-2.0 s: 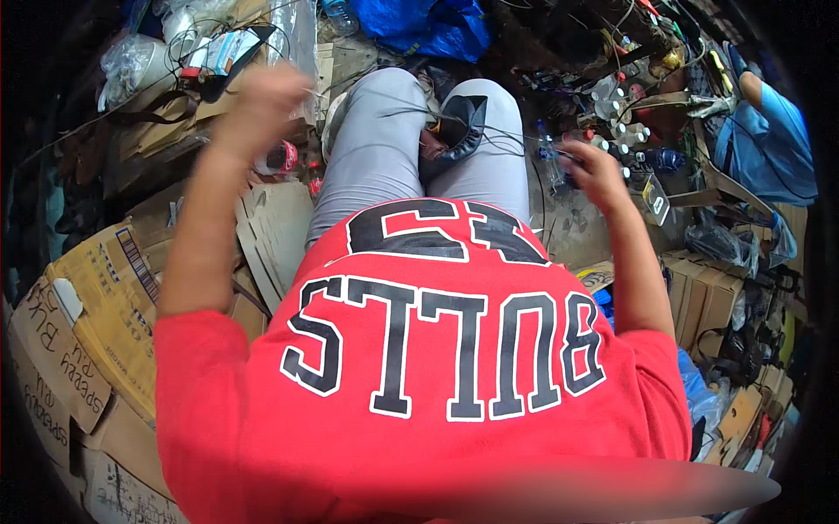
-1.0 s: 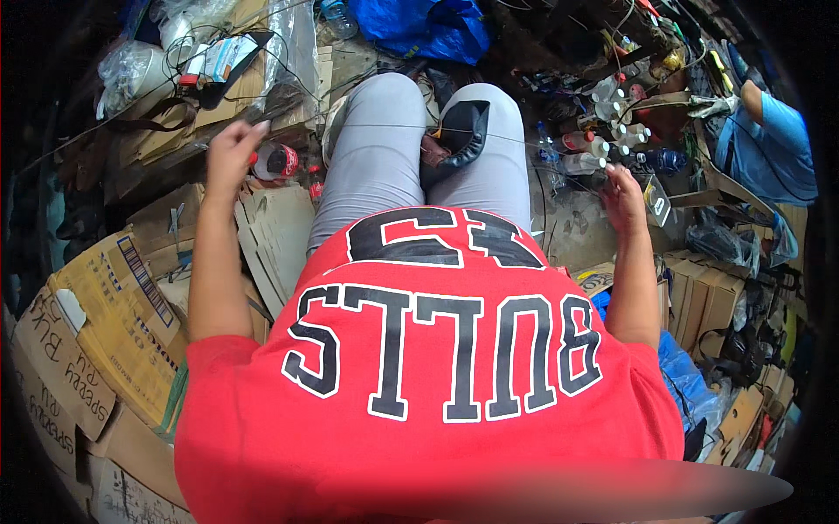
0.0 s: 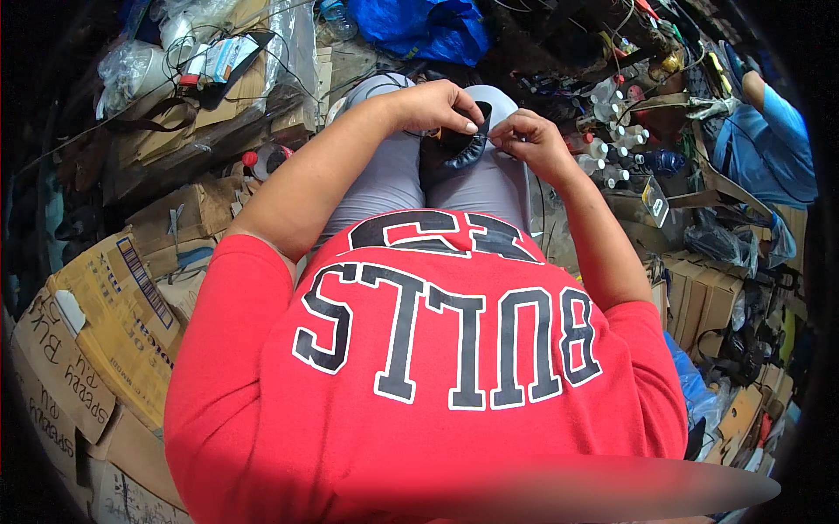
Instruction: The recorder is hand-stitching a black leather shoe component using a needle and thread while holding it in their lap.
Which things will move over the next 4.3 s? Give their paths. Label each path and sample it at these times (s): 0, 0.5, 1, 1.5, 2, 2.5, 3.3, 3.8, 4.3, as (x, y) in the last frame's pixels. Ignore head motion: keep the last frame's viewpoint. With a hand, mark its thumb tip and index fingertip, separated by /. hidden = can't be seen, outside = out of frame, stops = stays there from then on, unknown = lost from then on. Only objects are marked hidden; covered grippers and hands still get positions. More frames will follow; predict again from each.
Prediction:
long black thread: (505, 149) (491, 146) (496, 147) (496, 133) (503, 137) (511, 155) (507, 159) (500, 161) (498, 162)
left hand: (473, 135)/(479, 127) (466, 144)/(484, 137) (462, 146)/(456, 139) (415, 55)/(426, 75) (326, 83)/(333, 68) (456, 178)/(460, 156) (490, 141)/(487, 126) (477, 140)/(490, 133) (480, 140)/(491, 135)
right hand: (501, 145)/(492, 136) (508, 142)/(490, 143) (494, 150)/(499, 144) (560, 105)/(553, 122) (570, 166)/(569, 149) (487, 131)/(501, 138) (527, 160)/(534, 179) (513, 157)/(505, 147) (509, 157)/(500, 146)

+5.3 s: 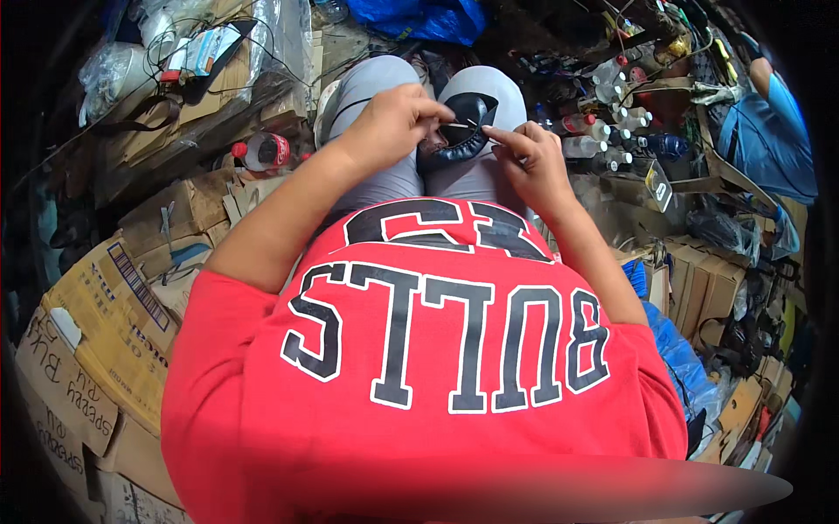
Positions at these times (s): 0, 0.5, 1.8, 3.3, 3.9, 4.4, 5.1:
long black thread: (492, 153) (499, 148) (500, 148) (496, 140) (477, 142) (487, 120) (492, 126)
left hand: (418, 118)/(450, 111) (431, 123)/(453, 117) (464, 131)/(464, 124) (417, 127)/(424, 122) (446, 165)/(442, 168) (151, 111)/(146, 99) (264, 117)/(262, 116)
right hand: (499, 152)/(487, 136) (517, 145)/(489, 127) (490, 135)/(484, 122) (516, 131)/(511, 130) (501, 117)/(492, 125) (656, 210)/(661, 198) (583, 143)/(576, 139)

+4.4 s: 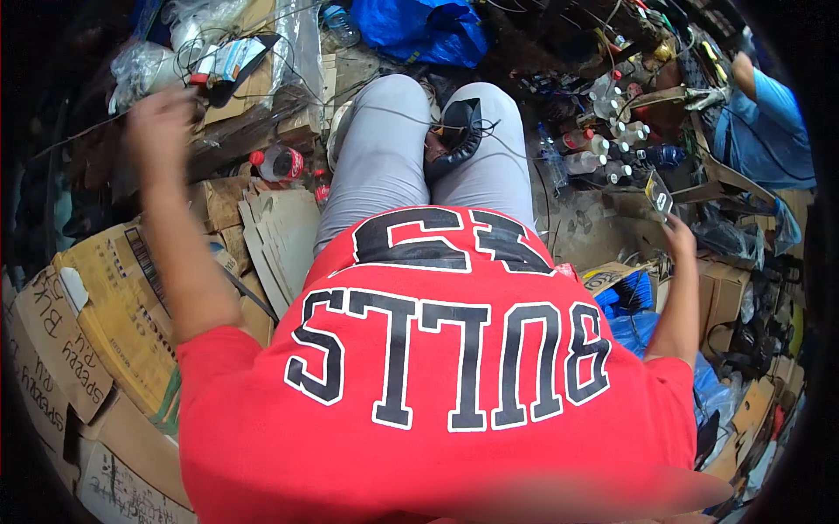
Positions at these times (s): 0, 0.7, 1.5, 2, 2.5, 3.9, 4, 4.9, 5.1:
black leather shoe upper: (455, 135) (455, 135) (459, 141) (461, 144) (457, 137) (472, 140) (470, 140) stops
long black thread: (490, 130) (496, 137) (486, 136) (486, 142) (491, 141) (507, 156) (505, 152) stops
left hand: (183, 103)/(179, 93) (286, 122)/(284, 122) (469, 131)/(467, 125) (469, 137)/(480, 135) (421, 140)/(418, 122) (454, 170)/(459, 149) (453, 168)/(460, 146) (477, 129)/(487, 123) (473, 132)/(488, 127)
right hand: (659, 220)/(663, 209) (583, 153)/(576, 151) (491, 134)/(486, 127) (499, 144)/(487, 138) (497, 145)/(495, 139) (482, 127)/(491, 138) (481, 122)/(494, 127) (523, 155)/(515, 142) (512, 153)/(501, 141)

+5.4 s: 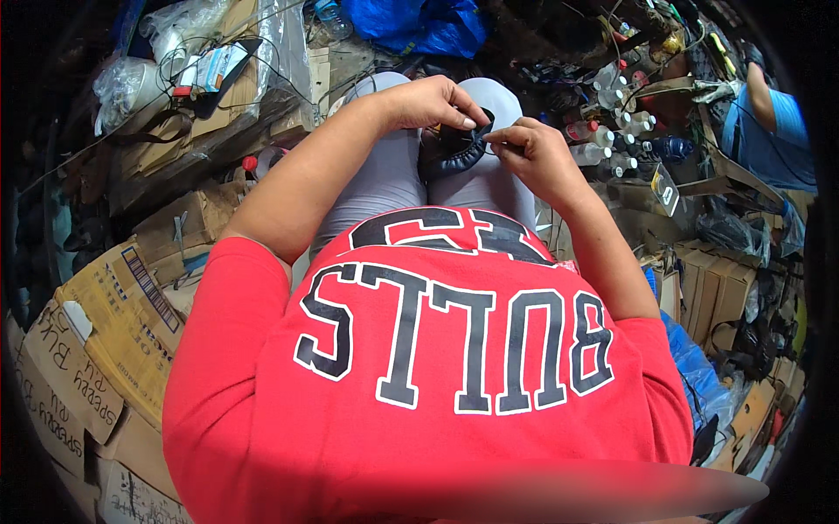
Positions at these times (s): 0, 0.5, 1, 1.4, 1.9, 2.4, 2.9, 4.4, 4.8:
long black thread: (494, 155) (500, 157) (501, 163) (483, 160) (495, 152) (498, 152) (496, 154) (511, 152) (487, 147)
metal sewing needle: (481, 138) (475, 136) (470, 134) (465, 132) (468, 137) (471, 138) hidden hidden hidden
left hand: (471, 132)/(485, 125) (473, 134)/(486, 126) (469, 135)/(484, 125) (424, 144)/(434, 140) (429, 138)/(448, 126) (432, 138)/(452, 129) (450, 139)/(465, 130) (459, 134)/(460, 130) (446, 134)/(448, 133)
right hand: (501, 148)/(491, 138) (498, 147)/(488, 139) (488, 144)/(484, 136) (491, 162)/(481, 144) (506, 146)/(486, 136) (522, 153)/(489, 138) (509, 152)/(481, 136) (541, 110)/(546, 107) (496, 139)/(495, 140)

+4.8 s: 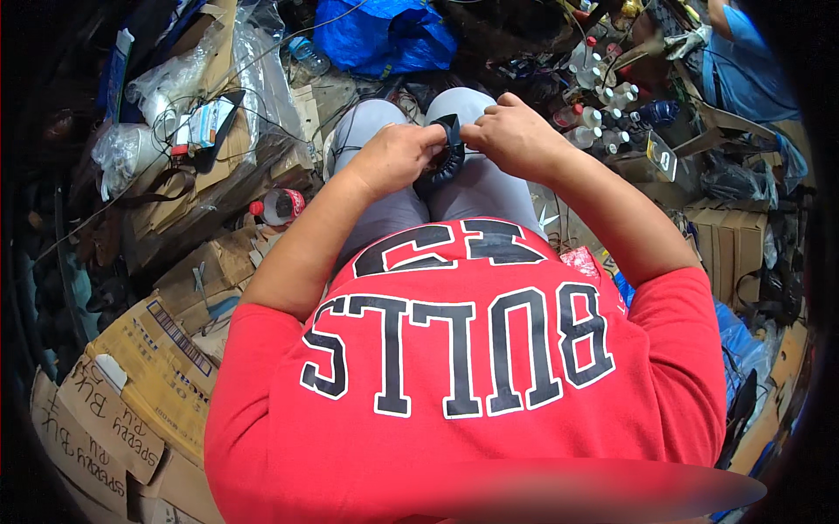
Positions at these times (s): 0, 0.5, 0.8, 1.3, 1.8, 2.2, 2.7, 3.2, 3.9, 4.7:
long black thread: (476, 153) (484, 154) (488, 148) (481, 146) (469, 147) (489, 138) (485, 141) (487, 152) (465, 152) (475, 157)
left hand: (435, 149)/(437, 147) (387, 129)/(393, 133) (296, 172)/(306, 158) (314, 151)/(319, 129) (425, 152)/(429, 134) (329, 161)/(327, 155) (405, 139)/(407, 110) (455, 148)/(458, 136) (451, 146)/(463, 133) (380, 102)/(386, 102)
right hand: (484, 144)/(482, 145) (473, 73)/(460, 85) (548, 154)/(539, 140) (582, 172)/(575, 148) (478, 145)/(492, 163) (527, 129)/(535, 145) (504, 127)/(493, 115) (485, 150)/(475, 142) (478, 148)/(473, 145) (482, 156)/(485, 142)

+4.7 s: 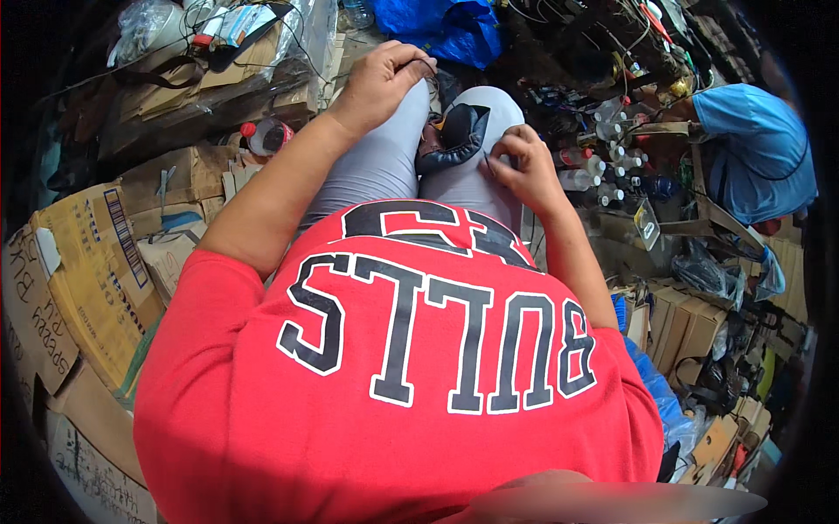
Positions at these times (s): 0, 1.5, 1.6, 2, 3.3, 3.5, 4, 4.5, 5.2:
black leather shoe upper: (456, 136) (478, 145) (473, 145) (463, 150) (463, 150) (464, 149) (463, 149) (457, 144) (465, 147)
long black thread: (490, 155) (513, 173) (508, 166) (506, 183) (503, 177) (502, 176) (501, 177) (414, 121) (505, 173)
metal sewing needle: hidden hidden hidden hidden (494, 149) (490, 146) (482, 142) (473, 138) (480, 143)
left hand: (428, 66)/(431, 69) (452, 172)/(459, 153) (448, 167)/(456, 150) (492, 138)/(493, 122) (476, 138)/(493, 137) (482, 138)/(495, 137) (477, 142)/(493, 139) (331, 58)/(338, 51) (440, 133)/(465, 131)
right hand: (495, 157)/(502, 147) (492, 135)/(498, 147) (486, 135)/(497, 141) (495, 160)/(504, 176) (512, 161)/(505, 153) (506, 160)/(500, 150) (495, 159)/(491, 153) (497, 168)/(487, 150) (515, 162)/(493, 146)

